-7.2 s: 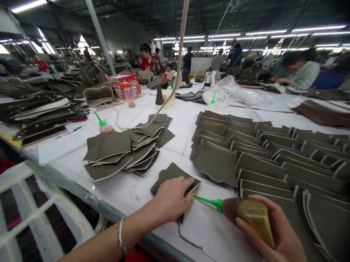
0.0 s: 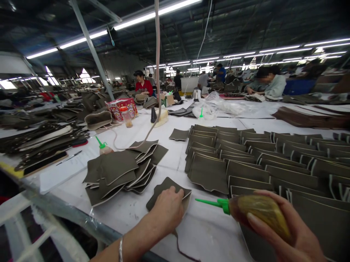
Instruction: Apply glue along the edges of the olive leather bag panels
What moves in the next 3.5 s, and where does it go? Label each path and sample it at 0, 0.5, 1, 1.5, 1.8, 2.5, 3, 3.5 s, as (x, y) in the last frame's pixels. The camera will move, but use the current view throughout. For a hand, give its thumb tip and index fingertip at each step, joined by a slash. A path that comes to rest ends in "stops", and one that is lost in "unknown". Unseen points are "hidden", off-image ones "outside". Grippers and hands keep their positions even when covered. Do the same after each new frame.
amber glue bottle with green nozzle: (257, 213) (228, 201) (227, 200) (225, 209) (226, 214) (225, 224) (226, 221) (226, 218)
left hand: (178, 205)/(182, 200) (182, 201)/(186, 193) (181, 204)/(187, 200) (181, 205)/(188, 196) stops
right hand: (251, 213)/(256, 194) (217, 202)/(226, 185) (217, 202)/(225, 187) (217, 204)/(224, 192) (218, 209)/(223, 195) (218, 223)/(223, 207) (220, 221)/(226, 203) (220, 214)/(225, 198)

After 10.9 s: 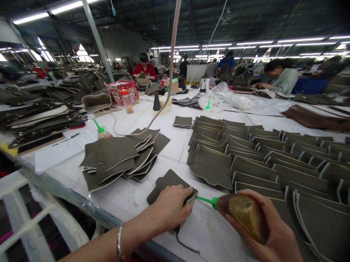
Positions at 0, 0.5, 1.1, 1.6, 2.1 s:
amber glue bottle with green nozzle: (242, 213) (243, 209) (235, 232) (236, 233) (233, 233)
left hand: (186, 203)/(192, 200) (187, 202)/(195, 193) (186, 202)/(193, 189) stops
right hand: (231, 210)/(239, 193) (235, 207)/(241, 193) (230, 222)/(236, 205) (230, 228)/(235, 211) (230, 227)/(234, 208)

